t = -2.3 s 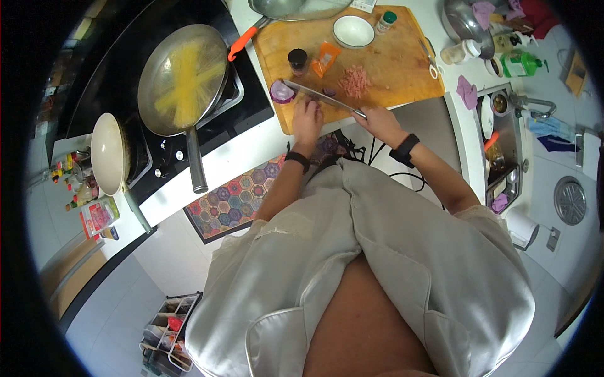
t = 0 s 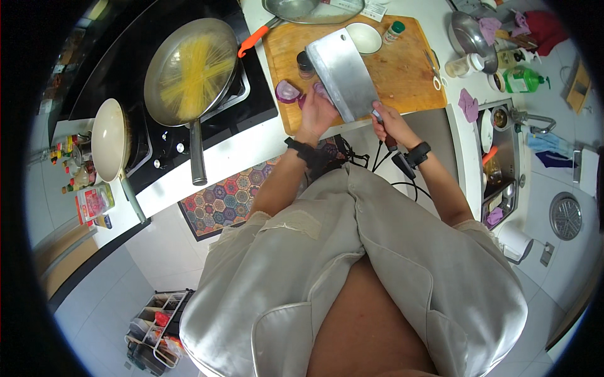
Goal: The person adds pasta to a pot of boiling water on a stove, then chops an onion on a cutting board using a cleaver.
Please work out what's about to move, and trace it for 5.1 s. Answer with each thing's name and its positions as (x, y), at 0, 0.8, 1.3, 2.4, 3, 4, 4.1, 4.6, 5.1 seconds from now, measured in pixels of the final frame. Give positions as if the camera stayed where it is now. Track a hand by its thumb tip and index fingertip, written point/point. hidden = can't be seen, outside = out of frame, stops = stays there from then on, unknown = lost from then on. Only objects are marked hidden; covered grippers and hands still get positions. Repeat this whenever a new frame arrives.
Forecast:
steel cleaver: (347, 80) (367, 79) (372, 106) (367, 119) (359, 109) (361, 109) (357, 110) (357, 110) (354, 107)
chopped red onion: (321, 90) (332, 97) stops
left hand: (311, 83)/(332, 76) (324, 86)/(332, 86) (329, 105)/(333, 89) (322, 97)/(321, 86) (330, 105)/(326, 92) (327, 103)/(323, 95) (327, 102)/(322, 95) (329, 101)/(324, 91) (331, 107)/(330, 95)
right hand: (374, 104)/(377, 120) (392, 105)/(394, 121) (395, 132)/(398, 144) (387, 141)/(392, 147) (380, 132)/(386, 139) (381, 134)/(387, 142) (379, 135)/(386, 142) (378, 135)/(387, 142) (374, 133)/(384, 141)

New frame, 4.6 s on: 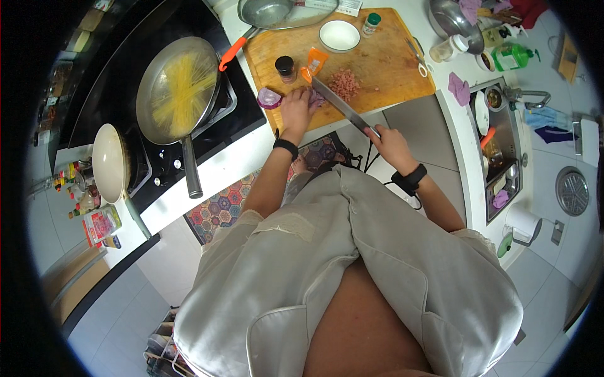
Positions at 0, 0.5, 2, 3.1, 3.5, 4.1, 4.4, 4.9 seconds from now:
steel cleaver: (343, 107) (339, 104) (337, 105) (334, 106) (332, 100) (332, 102) (328, 105) (329, 109)
left hand: (316, 102)/(309, 92) (319, 107)/(316, 96) (320, 105)/(318, 100) (320, 106)/(319, 103) (317, 106)/(317, 104) (319, 108)/(318, 104) (317, 109)/(317, 105) (313, 112)/(311, 108)
right hand: (367, 130)/(378, 136) (362, 129)/(374, 135) (361, 130)/(372, 136) (356, 131)/(368, 135) (355, 125)/(366, 130) (355, 126)/(366, 130) (350, 128)/(361, 131) (351, 130)/(363, 133)

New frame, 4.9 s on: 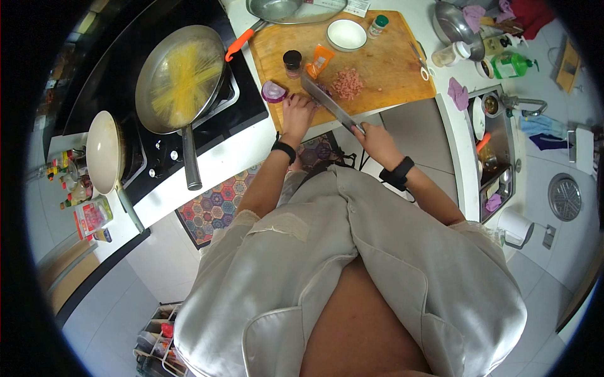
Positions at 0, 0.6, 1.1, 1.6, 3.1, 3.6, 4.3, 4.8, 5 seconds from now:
steel cleaver: (332, 106) (332, 105) (331, 104) (348, 99) (331, 108) (328, 108) (326, 110) (324, 108) (321, 105)
left hand: (315, 108)/(313, 104) (316, 106)/(316, 104) (315, 106)/(314, 105) (306, 105)/(302, 94) (313, 111)/(315, 104) (313, 109)/(313, 106) stops
right hand: (353, 127)/(364, 131) (354, 127)/(365, 131) (354, 129)/(365, 133) (370, 126)/(378, 131) (355, 132)/(366, 134) (352, 133)/(363, 135) (352, 132)/(363, 134) (350, 131)/(362, 133) (345, 129)/(356, 131)

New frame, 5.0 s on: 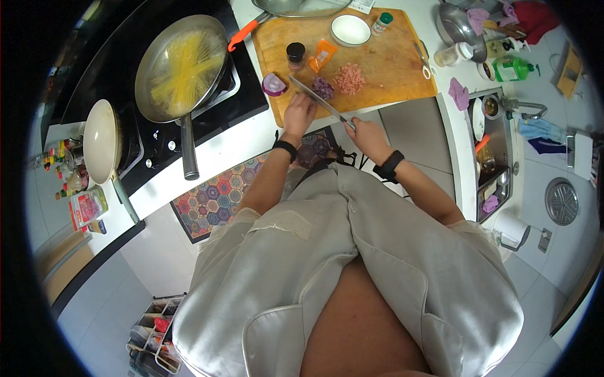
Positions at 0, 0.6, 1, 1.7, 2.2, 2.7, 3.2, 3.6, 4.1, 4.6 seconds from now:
steel cleaver: (321, 100) (346, 86) (344, 85) (345, 84) (352, 94) (345, 97) (335, 101) (334, 98) (332, 102) (332, 97)
left hand: (314, 106)/(312, 104) (314, 96)/(314, 86) (309, 82)/(312, 78) (301, 76)/(316, 75) (311, 102)/(310, 81) (315, 96)/(311, 82) (315, 95)/(312, 92) (312, 93)/(311, 91) stops
right hand: (345, 125)/(355, 127) (370, 113)/(376, 118) (370, 115)/(375, 126) (371, 110)/(376, 127) (375, 119)/(382, 127) (370, 123)/(381, 130) (359, 127)/(371, 132) (356, 123)/(367, 128) (352, 126)/(361, 132) (351, 124)/(361, 130)

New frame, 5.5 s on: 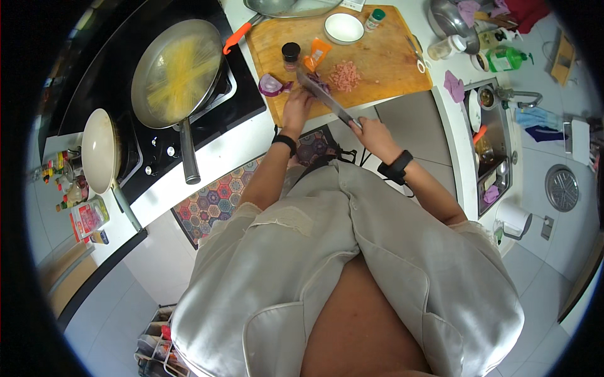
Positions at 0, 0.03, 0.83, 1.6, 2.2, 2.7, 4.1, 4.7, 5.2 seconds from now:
steel cleaver: (327, 99) (327, 99) (345, 95) (334, 99) (330, 98) (344, 99) (337, 95) (338, 98) (352, 98)
red onion half: (270, 85) (270, 85) (270, 85) (270, 85) (270, 85) (270, 85) (270, 85) (235, 107) (238, 108)
chopped red onion: (314, 86) (314, 86) (319, 85) (317, 90) (316, 91) (326, 92) (315, 87) stops
left hand: (312, 98)/(310, 95) (313, 98)/(311, 95) (309, 79)/(311, 73) (312, 88)/(310, 86) (308, 89)/(309, 86) (324, 89)/(324, 85) (297, 91)/(296, 77) (247, 114)/(240, 102) (299, 86)/(302, 77)
right hand: (351, 123)/(361, 126) (350, 124)/(360, 127) (365, 121)/(372, 129) (353, 125)/(362, 131) (351, 127)/(360, 131) (363, 124)/(371, 130) (359, 121)/(369, 125) (364, 123)/(373, 127) (372, 123)/(378, 137)

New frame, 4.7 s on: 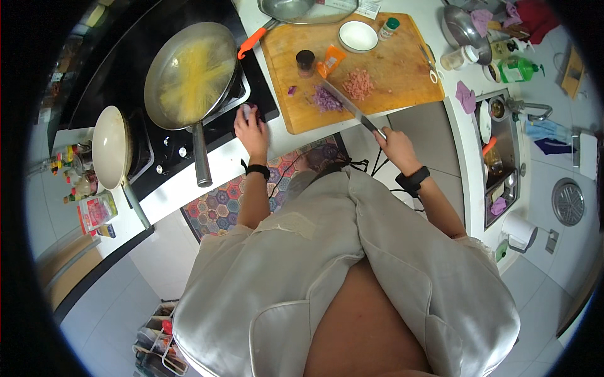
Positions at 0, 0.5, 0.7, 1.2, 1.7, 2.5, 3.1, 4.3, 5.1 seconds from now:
steel cleaver: (350, 107) (364, 107) (368, 103) (365, 112) (364, 119) (397, 93) (409, 104) (361, 100) (356, 106)
chopped red onion: (326, 99) (326, 99) (326, 99) (328, 96) (321, 93) (334, 99) hidden (361, 85) (357, 93)
orange packet: (329, 61) (329, 61) (329, 61) (329, 61) (329, 61) (329, 61) (335, 52) stops
left hand: (259, 119)/(252, 107) (311, 93)/(315, 84) (346, 106)/(350, 100) (311, 106)/(312, 97) (339, 112)/(344, 99) (345, 104)/(327, 80) (348, 83)/(342, 72) (345, 72)/(352, 66) (330, 74)/(330, 62)
right hand: (375, 132)/(384, 137) (383, 133)/(388, 147) (383, 131)/(388, 145) (398, 136)/(406, 130) (404, 134)/(407, 122) (407, 124)/(415, 130) (417, 125)/(414, 138) (366, 122)/(365, 135) (363, 128)/(360, 141)

